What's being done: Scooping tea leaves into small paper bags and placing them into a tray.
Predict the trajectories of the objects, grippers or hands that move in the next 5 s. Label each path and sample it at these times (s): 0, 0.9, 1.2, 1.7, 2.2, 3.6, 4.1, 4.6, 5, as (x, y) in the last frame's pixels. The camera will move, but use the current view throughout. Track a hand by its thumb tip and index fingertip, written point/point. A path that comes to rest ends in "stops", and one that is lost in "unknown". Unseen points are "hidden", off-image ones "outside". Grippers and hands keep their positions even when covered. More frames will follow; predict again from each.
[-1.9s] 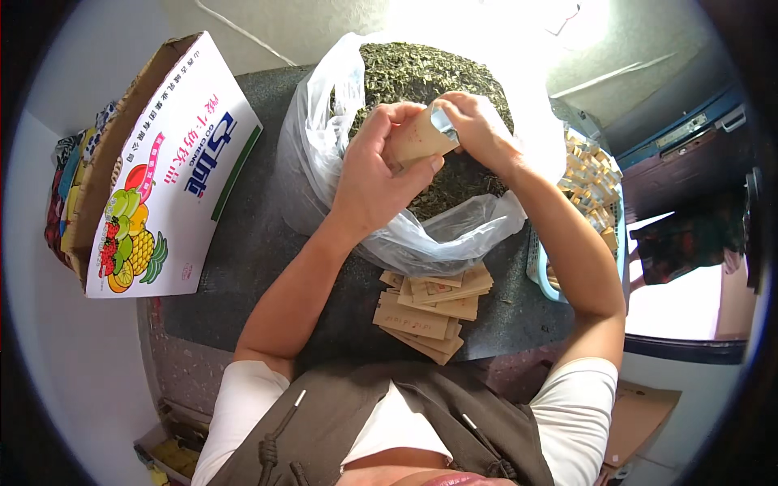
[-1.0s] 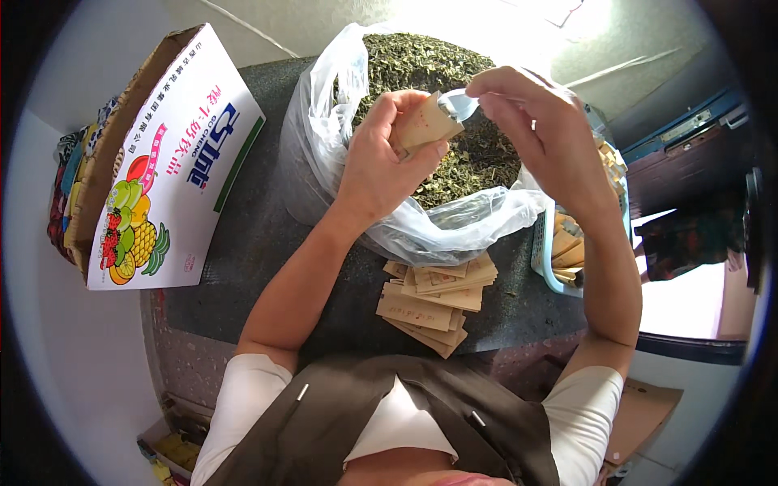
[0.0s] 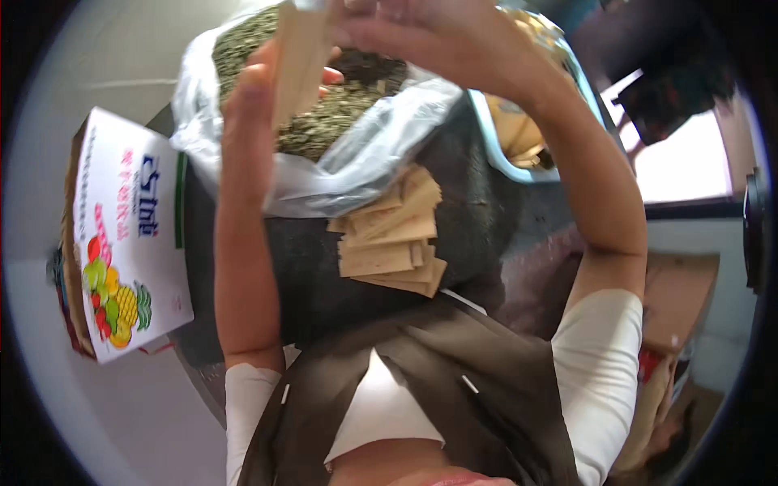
clear plastic spoon: hidden hidden hidden hidden (473, 235) (401, 227) (357, 94) (360, 49) (362, 26)
small brown paper bag: (301, 58) (535, 161) (531, 166) (531, 166) hidden hidden hidden hidden hidden
small brown paper bag: hidden hidden hidden hidden (336, 228) (351, 247) (328, 121) (308, 89) (286, 82)
left hand: (254, 62)/(312, 55) (227, 94)/(248, 81) (250, 249)/(282, 218) (366, 254)/(352, 217) (321, 247)/(318, 238) (380, 283)/(335, 203) (338, 141)/(316, 91) (330, 103)/(303, 70) (308, 94)/(274, 67)
right hand: (353, 35)/(345, 23) (537, 143)/(540, 142) (571, 141)/(563, 126) (440, 204)/(428, 189) (489, 189)/(461, 188) (422, 179)/(400, 199) (379, 78)/(362, 86) (355, 26)/(347, 53) outside/(377, 12)

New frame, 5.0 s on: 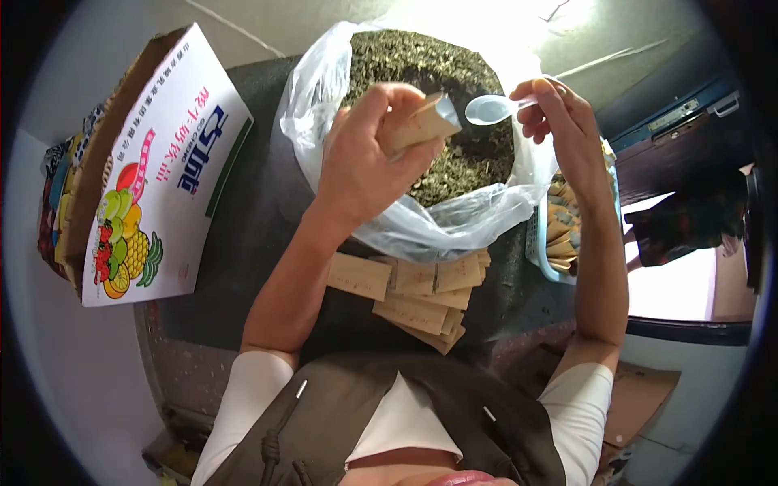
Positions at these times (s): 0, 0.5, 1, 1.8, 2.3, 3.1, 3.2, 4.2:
clear plastic spoon: (498, 108) (497, 109) (496, 109) (490, 95) (490, 91) (489, 84) (495, 82) (509, 128)
small brown paper bag: (422, 124) (408, 112) (419, 127) (422, 115) (409, 112) (431, 117) (433, 116) (438, 131)
left hand: (435, 145)/(418, 104) (425, 136)/(406, 93) (434, 152)/(413, 109) (439, 142)/(416, 100) (429, 134)/(407, 89) (453, 141)/(429, 99) (455, 140)/(431, 100) (463, 156)/(460, 132)
right hand: (529, 87)/(512, 102) (446, 96)/(436, 111) (533, 77)/(513, 92) (520, 78)/(510, 81) (452, 92)/(443, 105) (518, 86)/(502, 80) (527, 83)/(513, 74) (472, 139)/(461, 118)

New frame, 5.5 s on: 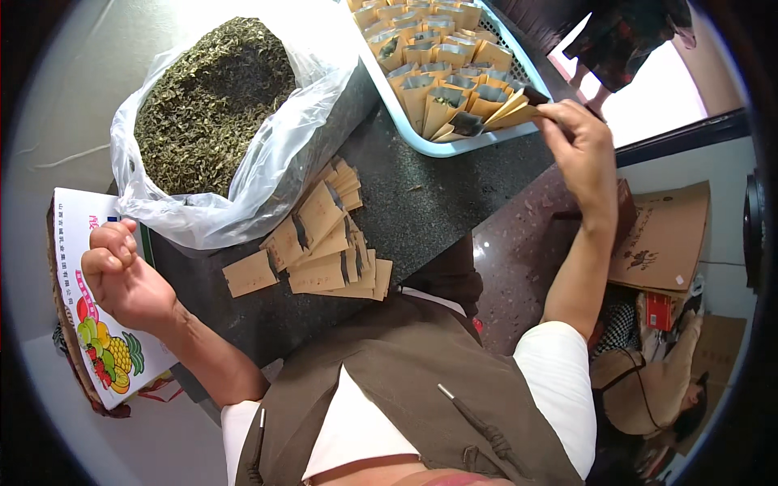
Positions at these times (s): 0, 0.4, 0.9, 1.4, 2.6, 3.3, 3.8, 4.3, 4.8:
clear plastic spoon: hidden hidden (383, 372) (329, 344) (210, 113) (233, 89) (219, 75) (192, 109) (205, 62)
small brown paper bag: (250, 273) (250, 273) (259, 278) (208, 290) (188, 165) (170, 150) (177, 147) (193, 142) (176, 141)
left hand: (113, 259)/(118, 265) (198, 273)/(197, 269) (270, 295)/(245, 259) (252, 323)/(193, 253) (207, 170)/(182, 140) (187, 150)/(164, 130) (194, 147)/(169, 128) (210, 142)/(183, 123) (192, 142)/(168, 125)
right hand: (544, 120)/(539, 110) (526, 122)/(521, 98) (446, 430)/(432, 436) (398, 429)/(377, 404) (207, 50)/(213, 91) (222, 68)/(237, 64) (221, 38)/(228, 55) (184, 86)/(197, 100) (209, 29)/(220, 41)

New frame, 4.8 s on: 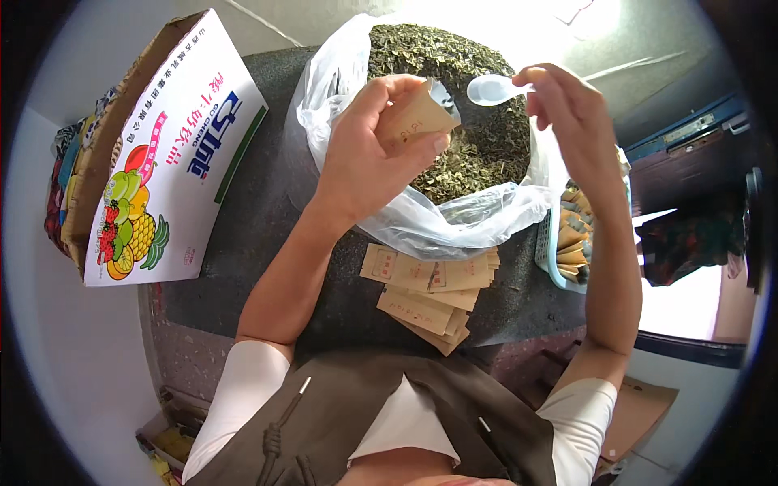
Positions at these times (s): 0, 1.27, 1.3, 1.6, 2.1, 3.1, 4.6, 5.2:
clear plastic spoon: (498, 89) (461, 119) (462, 118) (506, 84) hidden hidden (600, 351) (594, 361)
small brown paper bag: (418, 117) (429, 127) (430, 125) (440, 117) (465, 119) (623, 312) hidden hidden
left hand: (442, 139)/(421, 94) (454, 149)/(435, 100) (456, 148)/(435, 101) (469, 142)/(444, 95) (442, 98)/(488, 113) (515, 348)/(527, 291) (639, 448)/(624, 467) (619, 468)/(612, 482)
right hand: (536, 79)/(518, 85) (485, 107)/(467, 120) (485, 112)/(466, 122) (558, 106)/(536, 81) (592, 141)/(576, 127) (621, 332)/(628, 330) (599, 327)/(616, 315) (593, 334)/(612, 325)

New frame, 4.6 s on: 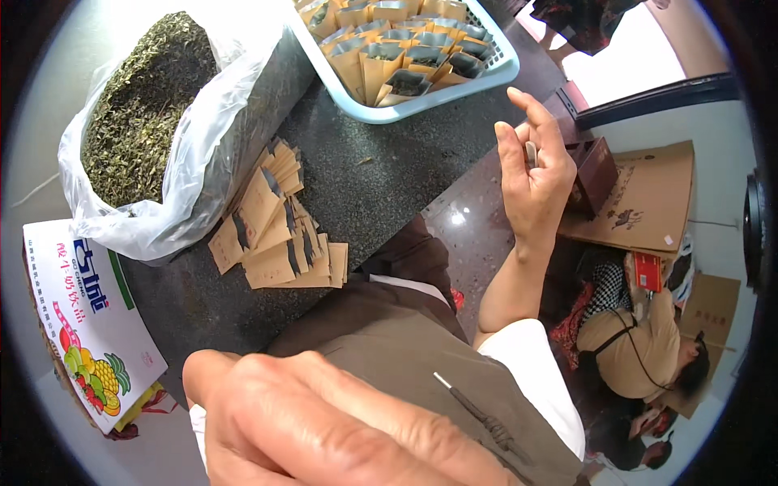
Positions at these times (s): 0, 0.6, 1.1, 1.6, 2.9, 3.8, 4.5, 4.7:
clear plastic spoon: (530, 154) (534, 173) (546, 177) (524, 173) (253, 215) (105, 182) (114, 120) (109, 123)
small brown paper bag: (229, 242) (229, 242) (229, 242) (229, 242) (188, 270) (137, 198) (135, 148) (127, 141)
right hand: (501, 126)/(511, 94) (503, 140)/(518, 110) (520, 141)/(540, 108) (510, 126)/(521, 90) (262, 163)/(270, 176) (96, 167)/(100, 171) (100, 99)/(117, 109) (102, 102)/(117, 113)

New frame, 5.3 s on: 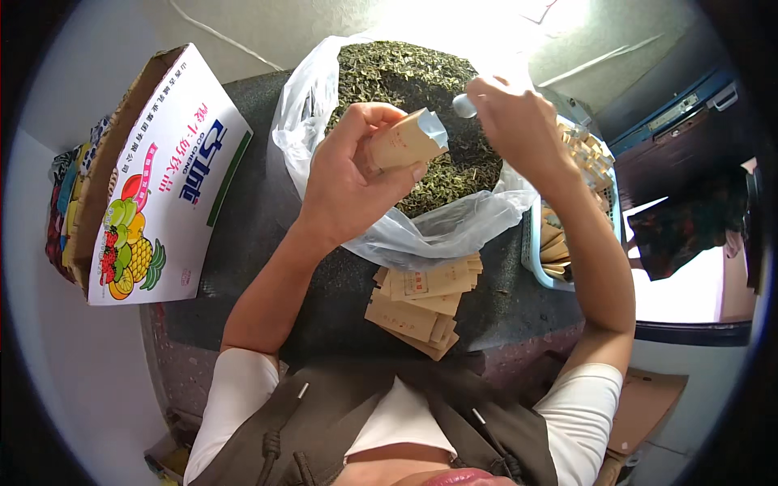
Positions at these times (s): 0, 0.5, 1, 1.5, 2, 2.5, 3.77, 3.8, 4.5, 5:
clear plastic spoon: (467, 104) (433, 111) (477, 105) (478, 89) (421, 116) (471, 114) (582, 352) (573, 360) hidden hidden
small brown paper bag: (405, 141) (390, 144) (398, 131) (407, 120) (373, 126) (415, 130) (503, 314) (514, 318) (624, 295) (605, 275)
left hand: (419, 169)/(404, 120) (402, 172)/(386, 125) unknown
right hand: (476, 93)/(478, 94) (442, 92)/(434, 103) (503, 77)/(491, 92) (516, 83)/(498, 82) (430, 99)/(425, 111) (499, 87)/(486, 105) (574, 320)/(578, 303) (559, 333)/(564, 316) (633, 317)/(638, 311) (608, 290)/(610, 276)

